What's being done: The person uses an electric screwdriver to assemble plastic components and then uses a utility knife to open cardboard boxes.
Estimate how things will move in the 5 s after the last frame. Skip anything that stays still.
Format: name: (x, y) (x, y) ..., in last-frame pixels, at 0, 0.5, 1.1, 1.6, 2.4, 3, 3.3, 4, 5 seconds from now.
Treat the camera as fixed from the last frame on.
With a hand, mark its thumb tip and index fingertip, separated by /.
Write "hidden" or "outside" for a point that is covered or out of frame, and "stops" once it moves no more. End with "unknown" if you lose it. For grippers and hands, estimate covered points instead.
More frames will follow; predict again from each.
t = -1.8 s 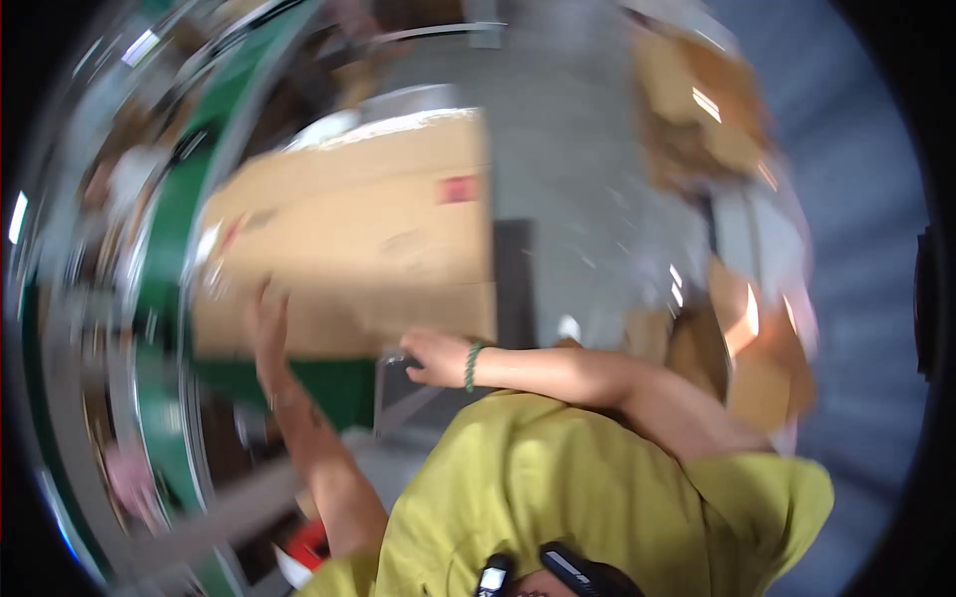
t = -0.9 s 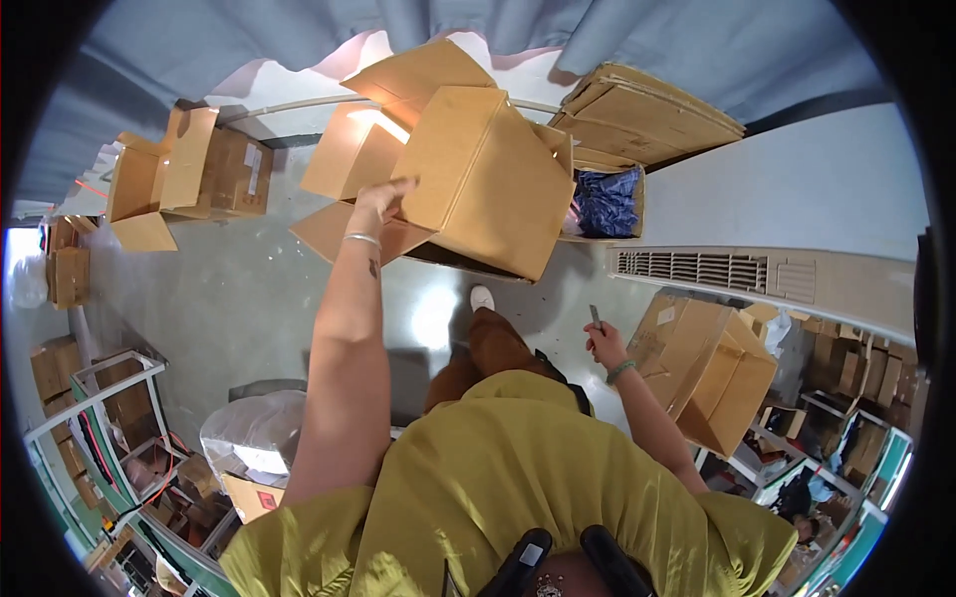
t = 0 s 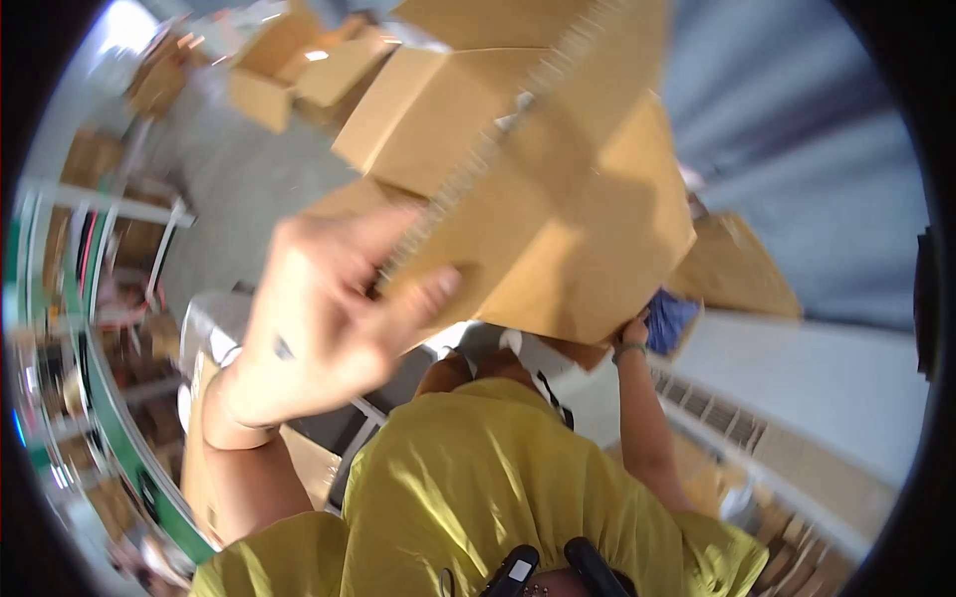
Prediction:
utility knife: (571, 266) (457, 59) (255, 86) (218, 154) (271, 149) (278, 150) (268, 154) (174, 146) (248, 161)
plain brown cardboard box: (538, 201) (218, 211) (148, 253) (155, 239) (291, 239) (253, 239) (250, 236) (197, 224) (204, 192)
crumpled white plastic bag: hidden (151, 284) (151, 284) (151, 284) (288, 232) (205, 211) (222, 391) (206, 345) hidden
left hand: (443, 267)/(448, 230) (190, 329)/(180, 317) (158, 307)/(153, 296) (216, 304)/(211, 296) (307, 231)/(298, 225) (219, 235)/(216, 235) (240, 392)/(244, 402) (217, 213)/(219, 213) (232, 197)/(221, 190)
right hand: (638, 315)/(631, 321) (455, 24)/(441, 50) (261, 103)/(259, 99) (219, 166)/(218, 166) (274, 165)/(282, 155) (281, 165)/(284, 161) (270, 169)/(274, 164) (177, 148)/(182, 143) (250, 160)/(253, 158)

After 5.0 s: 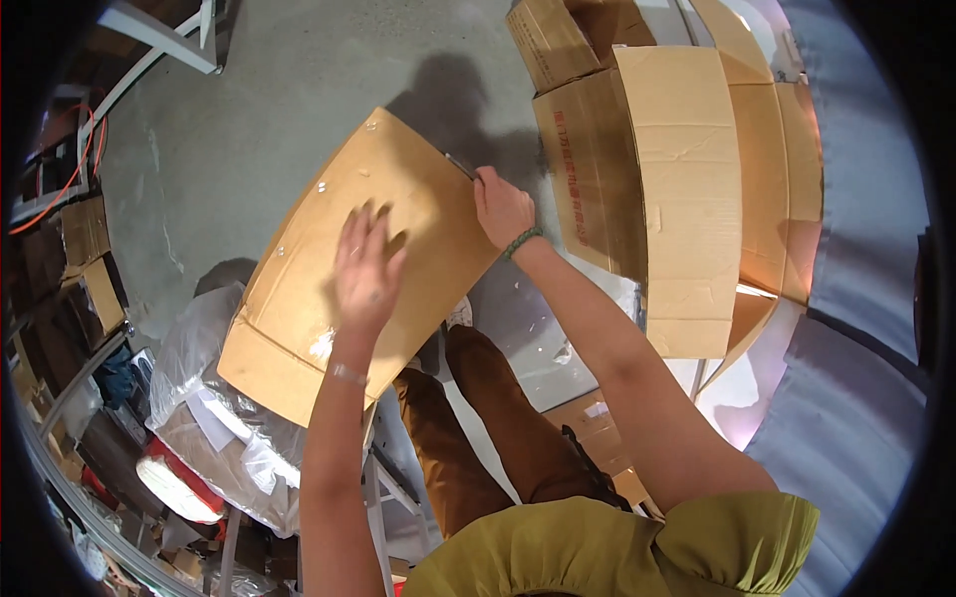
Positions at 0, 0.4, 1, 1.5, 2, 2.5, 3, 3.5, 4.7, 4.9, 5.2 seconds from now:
utility knife: (466, 170) (449, 165) (472, 170) (490, 173) (507, 177) (478, 145) (514, 187) (586, 271) (312, 333) (268, 326) (272, 324)
plain brown cardboard box: (366, 261) (380, 257) (388, 259) (393, 265) (383, 266) (394, 261) (389, 276) (467, 242) (395, 295) (385, 286) (388, 284)
left hand: (397, 256)/(378, 212) (435, 228)/(414, 143) (427, 222)/(407, 140) (429, 229)/(423, 152) (428, 228)/(422, 153) (454, 216)/(435, 154) (504, 198)/(481, 202) (417, 326)/(401, 326) (313, 414)/(295, 411) (297, 381)/(288, 393) (277, 360)/(273, 386)
right hand: (478, 181)/(481, 174) (465, 177)/(465, 175) (511, 241)/(507, 241) (472, 198)/(477, 179) (486, 202)/(492, 182) (481, 187)/(475, 154) (511, 195)/(504, 184) (580, 278)/(590, 241) (359, 328)/(338, 320) (330, 333)/(311, 320) (266, 325)/(266, 313)

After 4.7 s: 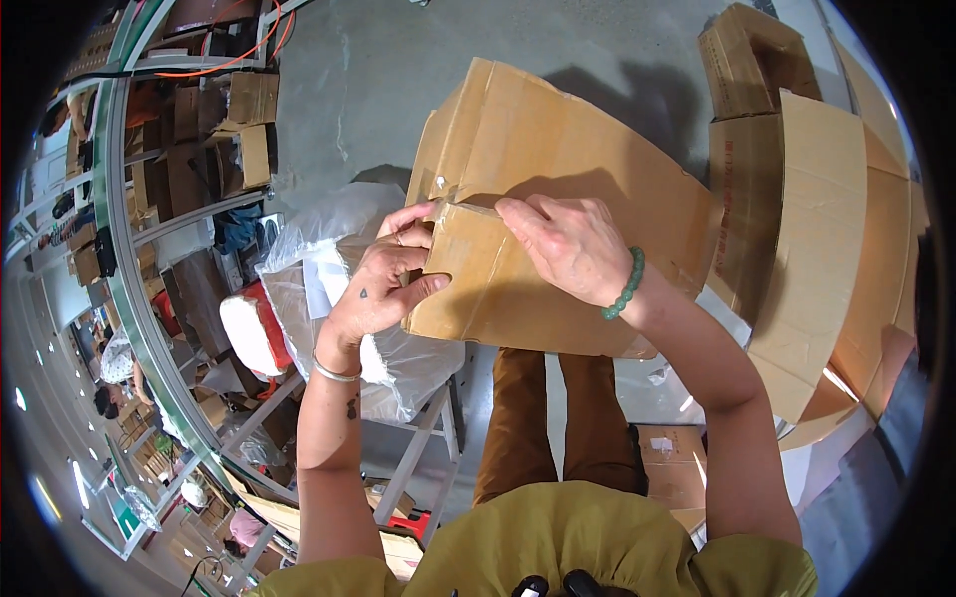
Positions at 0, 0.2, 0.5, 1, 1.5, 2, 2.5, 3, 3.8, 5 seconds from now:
utility knife: (485, 212) (451, 193) (455, 192) (462, 192) (492, 183) (509, 172) (525, 178) (535, 205) (534, 179) (566, 228)
plain brown cardboard box: (560, 216) (555, 206) (555, 209) (519, 222) (524, 218) (536, 219) (530, 224) (528, 227) (532, 213) (538, 219)
left hand: (449, 283)/(433, 275) (449, 250)/(435, 258) (438, 230)/(422, 251) (442, 205)/(429, 199) (471, 188)/(461, 177) (484, 164)/(475, 164) (497, 153)/(485, 155) (488, 141)/(478, 145) (460, 93)/(447, 104) (453, 60)/(439, 73)
right hand: (525, 224)/(513, 209) (500, 218)/(489, 203) (451, 191)/(452, 185) (497, 222)/(498, 210) (517, 221)/(523, 215) (527, 212)/(535, 209) (542, 217)/(552, 219) (549, 243)/(557, 246) (557, 212)/(557, 205) (579, 263)/(581, 254)

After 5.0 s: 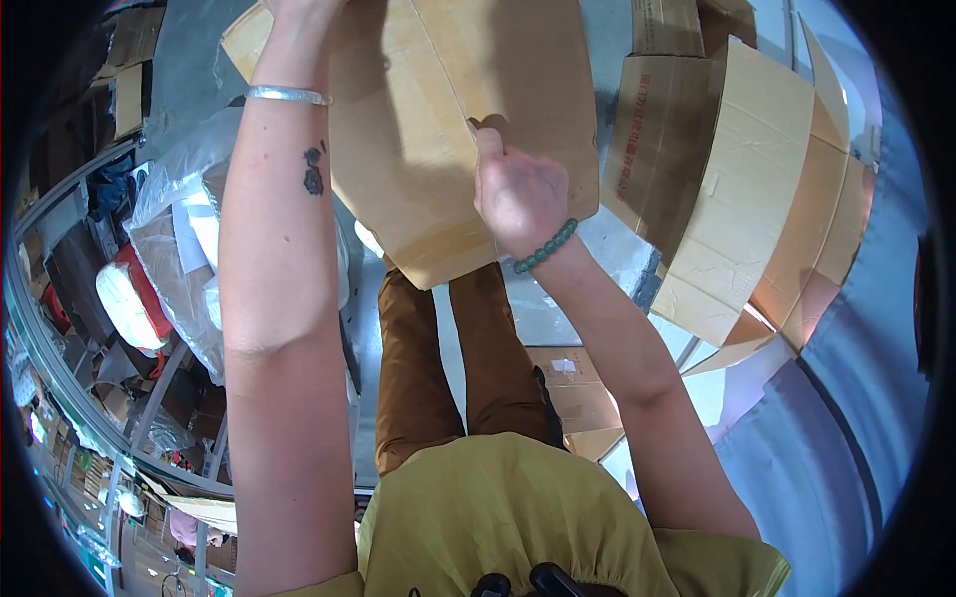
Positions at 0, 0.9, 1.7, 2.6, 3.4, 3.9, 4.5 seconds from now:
utility knife: (475, 128) (503, 215) (550, 199) (516, 281) (395, 264) hidden hidden
plain brown cardboard box: (441, 119) (437, 130) (352, 101) (409, 182) (367, 215) (399, 216) (424, 436)
left hand: outside outside (216, 27)/(200, 43) (252, 79)/(245, 92) (269, 286)/(310, 260) (352, 194)/(325, 153) (285, 481)/(278, 458)
right hand: (489, 168)/(492, 158) (515, 240)/(515, 232) (553, 209)/(544, 206) (527, 289)/(526, 287) (398, 297)/(381, 283) (447, 297)/(447, 290) (755, 307)/(793, 246)

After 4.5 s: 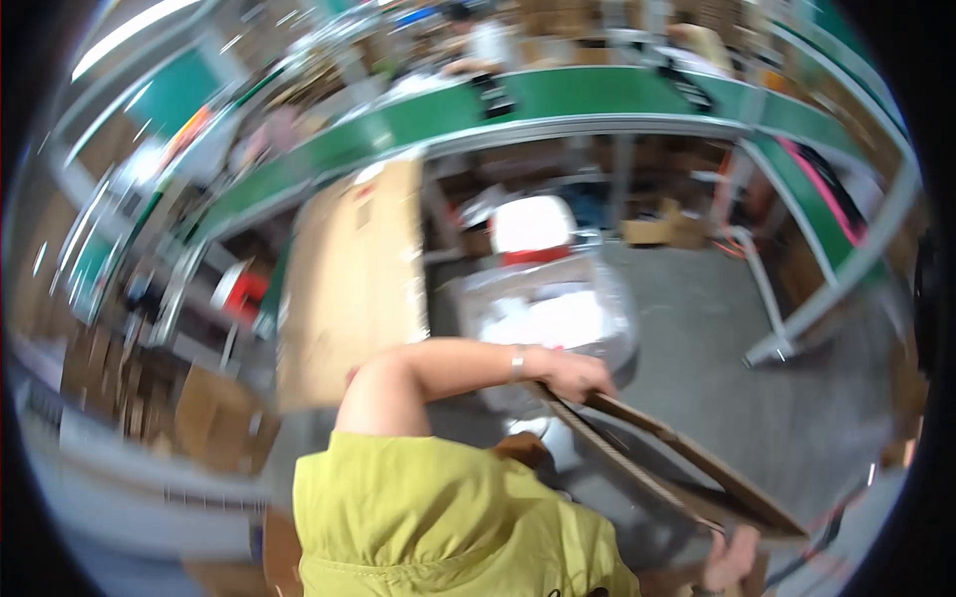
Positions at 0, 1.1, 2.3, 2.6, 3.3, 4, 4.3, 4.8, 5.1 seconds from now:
plain brown cardboard box: (665, 463) (330, 279) hidden hidden hidden hidden hidden hidden hidden
cardboard box with white labels and red writing: outside outside outside outside (775, 558) (716, 571) (700, 575) (698, 584) outside
left hand: (581, 394)/(607, 399) (190, 322)/(180, 324) (562, 549)/(578, 558) outside unknown

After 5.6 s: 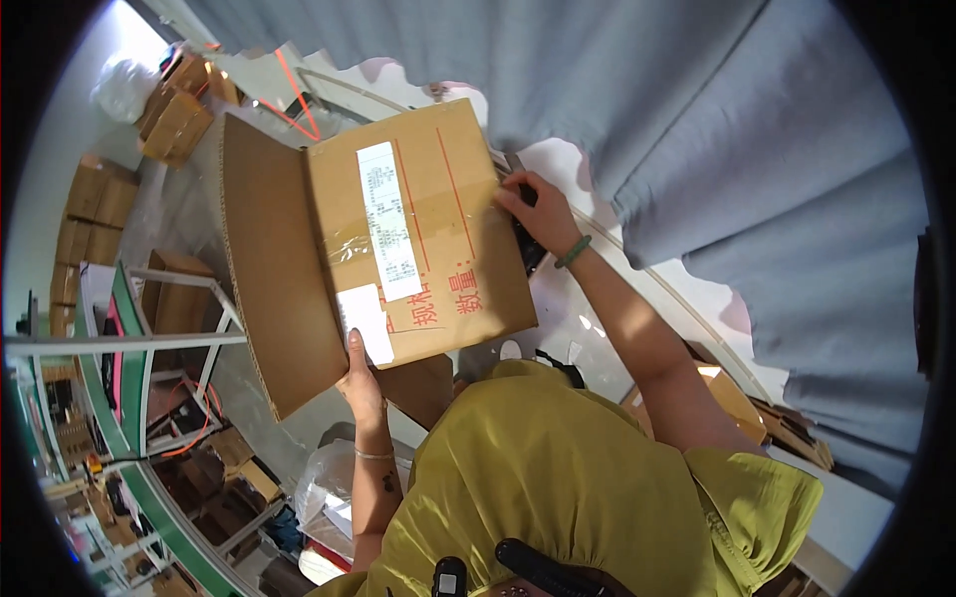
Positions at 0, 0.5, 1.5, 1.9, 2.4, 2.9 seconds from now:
utility knife: (523, 187) (511, 208) hidden hidden (468, 207) (472, 232)
cardboard box with white labels and red writing: (396, 246) (393, 246) (363, 229) (350, 221) (381, 245) (351, 263)
left hand: (350, 333)/(340, 320) (335, 322)/(330, 309) (297, 308)/(298, 299) (282, 284)/(285, 272) (478, 282)/(465, 235) (313, 269)/(301, 260)
right hand: (506, 191)/(509, 175) (498, 212)/(494, 201) (460, 209)/(462, 193) (441, 190)/(445, 186) (453, 222)/(465, 212) (476, 234)/(463, 200)

